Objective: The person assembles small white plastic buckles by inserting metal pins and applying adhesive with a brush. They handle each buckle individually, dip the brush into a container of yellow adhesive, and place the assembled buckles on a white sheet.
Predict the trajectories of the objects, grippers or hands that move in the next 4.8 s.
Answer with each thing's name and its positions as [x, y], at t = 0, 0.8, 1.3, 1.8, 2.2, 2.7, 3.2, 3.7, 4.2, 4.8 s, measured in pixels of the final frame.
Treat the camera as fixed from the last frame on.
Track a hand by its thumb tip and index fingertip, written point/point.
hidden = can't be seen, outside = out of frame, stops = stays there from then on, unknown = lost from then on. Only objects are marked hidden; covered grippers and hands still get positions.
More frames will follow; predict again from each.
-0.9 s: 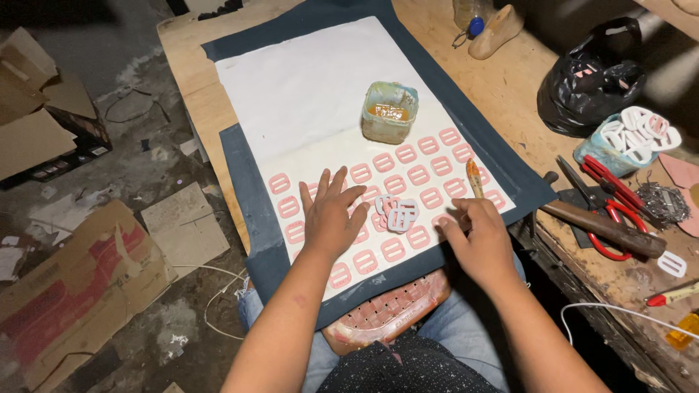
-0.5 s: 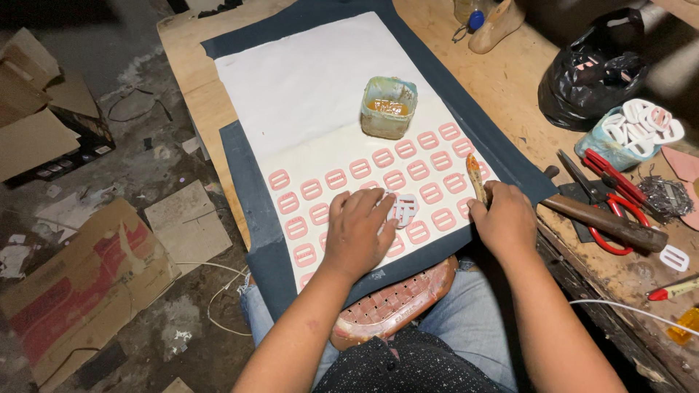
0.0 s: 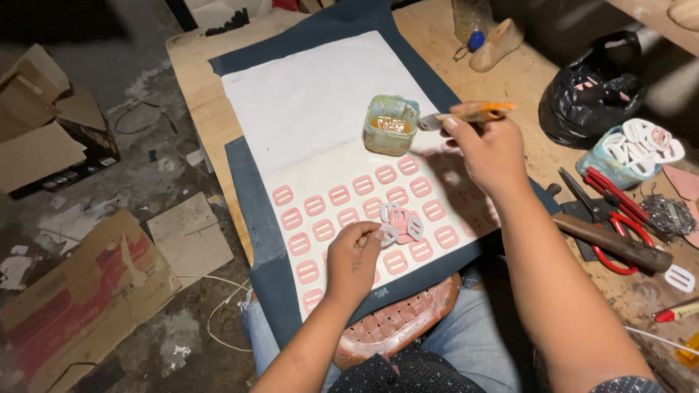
orange-handled glue brush: [467, 114] [408, 101] [430, 102] [406, 213] [418, 227] [429, 257] [421, 254] [404, 287] [425, 272] [464, 212]
square adhesive container: [390, 126] [390, 126] [391, 126] [361, 250] [352, 263] stops
small white plastic buckle: [388, 235] [366, 248] [339, 255] [295, 272] [320, 270] [345, 264] [357, 269] [354, 261] [349, 264] [307, 235]
left hand: [380, 237]/[379, 229] [356, 258]/[353, 245] [332, 268]/[329, 254] [287, 283]/[285, 270] [312, 281]/[309, 268] [332, 274]/[332, 262] [348, 280]/[344, 264] [343, 277]/[335, 262] [336, 276]/[329, 263] [298, 241]/[298, 232]
right hand: [448, 126]/[452, 120] [398, 107]/[408, 97] [419, 98]/[418, 107] [402, 209]/[396, 215] [426, 224]/[408, 225] [408, 264]/[408, 252] [400, 265]/[401, 249] [389, 296]/[385, 280] [401, 280]/[402, 265] [449, 213]/[439, 216]

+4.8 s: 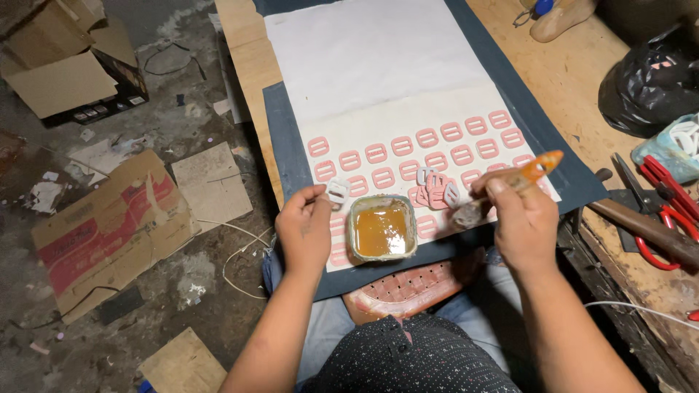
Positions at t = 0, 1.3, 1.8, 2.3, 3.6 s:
orange-handled glue brush: [509, 188] [480, 215] [449, 236] stops
small white plastic buckle: [452, 194] [386, 223] [388, 226] [378, 237] [376, 214]
left hand: [327, 199]/[327, 190] [375, 235]/[378, 219] [378, 239]/[381, 223] [369, 229]/[370, 218] [365, 217]/[361, 216]
right hand: [491, 187]/[478, 190] [471, 218]/[452, 202] [432, 242]/[427, 227] [435, 243]/[433, 229] [435, 242]/[437, 226]

